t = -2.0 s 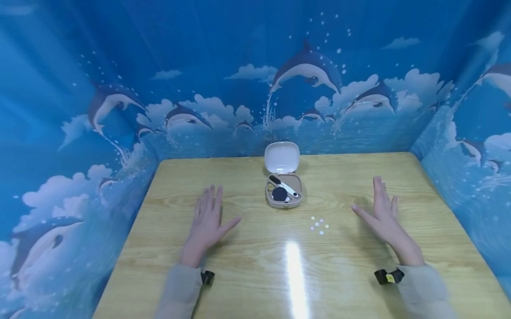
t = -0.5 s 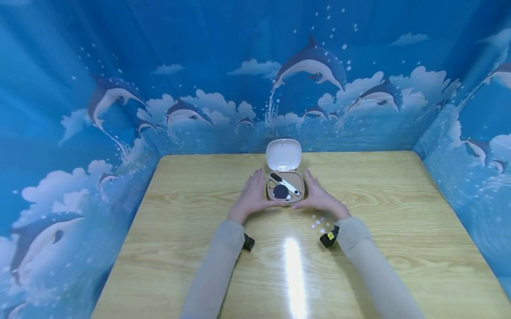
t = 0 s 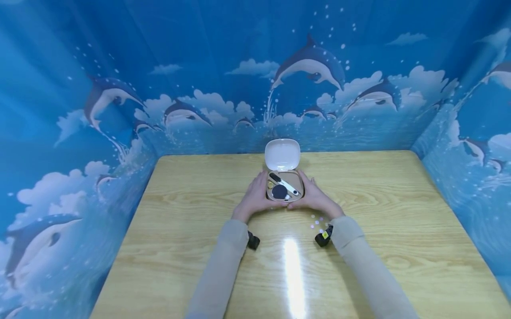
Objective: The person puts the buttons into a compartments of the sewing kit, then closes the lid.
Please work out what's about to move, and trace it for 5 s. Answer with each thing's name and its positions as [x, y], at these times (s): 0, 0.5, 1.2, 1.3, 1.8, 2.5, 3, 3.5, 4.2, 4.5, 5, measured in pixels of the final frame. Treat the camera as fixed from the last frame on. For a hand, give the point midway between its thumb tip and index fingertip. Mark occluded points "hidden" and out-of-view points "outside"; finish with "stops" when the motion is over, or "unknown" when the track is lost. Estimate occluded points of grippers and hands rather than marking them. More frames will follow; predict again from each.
sewing kit box with white lid: [284, 185] [281, 188] [278, 197] [277, 199] [276, 208] stops
left hand: [278, 183] [279, 186] [273, 199] [273, 200] [271, 208] stops
right hand: [291, 187] [287, 188] [285, 200] [284, 202] [283, 211] [319, 203] [319, 212] [313, 216] stops

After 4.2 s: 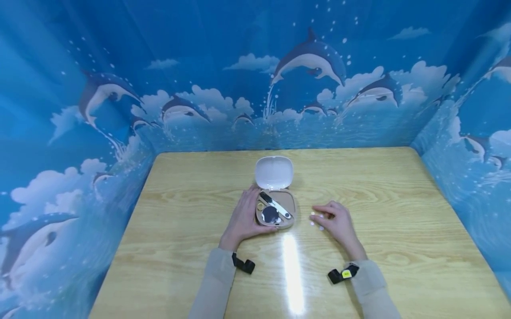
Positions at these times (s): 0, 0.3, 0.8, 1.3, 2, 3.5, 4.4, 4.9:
small white button: [312, 213] [312, 213] [312, 213] [311, 213] [312, 214] [294, 192] [279, 195] [280, 196]
right hand: [312, 213] [312, 214] [312, 214] [312, 215] [313, 214] [295, 192] [279, 195] [282, 193]

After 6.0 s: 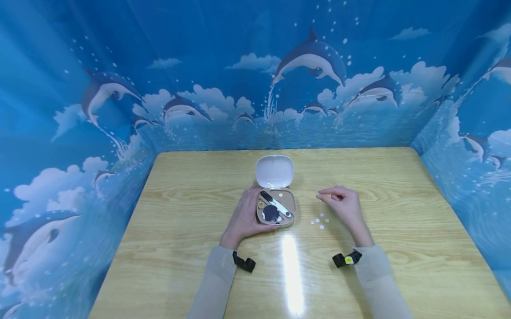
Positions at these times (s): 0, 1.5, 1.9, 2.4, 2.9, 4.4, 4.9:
small white button: [327, 221] [327, 221] [326, 219] [325, 219] [325, 218] [329, 210] [322, 200]
right hand: [318, 194] [327, 222] [327, 222] [327, 221] [327, 221] [330, 212] [323, 201]

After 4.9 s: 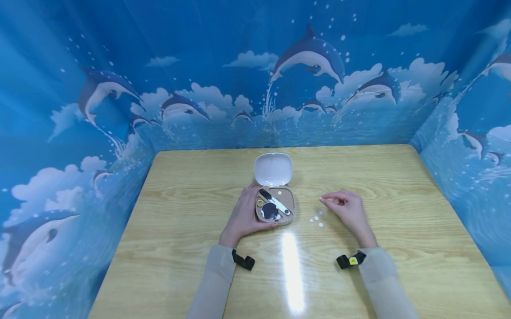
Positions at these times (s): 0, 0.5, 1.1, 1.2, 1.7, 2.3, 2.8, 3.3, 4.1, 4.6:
small white button: [321, 198] [305, 190] [288, 191] [286, 192] stops
right hand: [322, 199] [306, 192] [287, 193] [285, 194] [282, 195] [286, 192] [297, 191] [310, 197] [321, 211] [322, 212]

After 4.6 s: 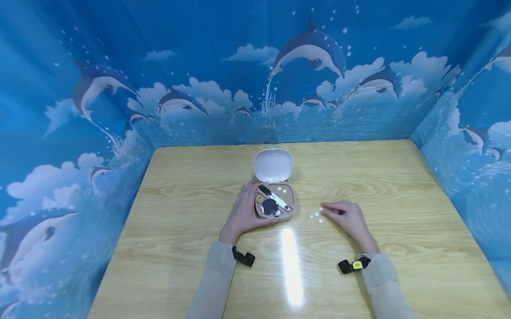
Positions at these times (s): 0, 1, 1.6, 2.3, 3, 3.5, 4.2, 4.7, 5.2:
small white button: [321, 208] [320, 208] [320, 207] [323, 204] [313, 190] [299, 183] [278, 184] [273, 186] [273, 186]
right hand: [322, 209] [320, 209] [321, 208] [323, 205] [314, 191] [299, 185] [276, 186] [272, 187] [272, 187]

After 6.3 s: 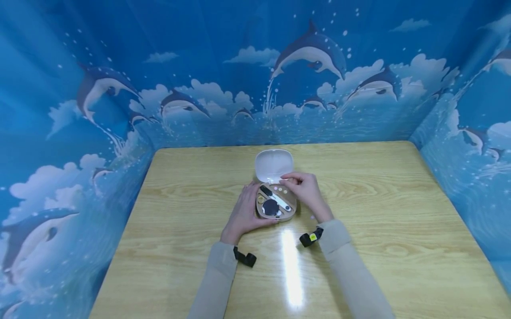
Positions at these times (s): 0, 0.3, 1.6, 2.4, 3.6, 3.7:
right hand: [280, 181] [288, 179] [320, 207] [317, 213] stops

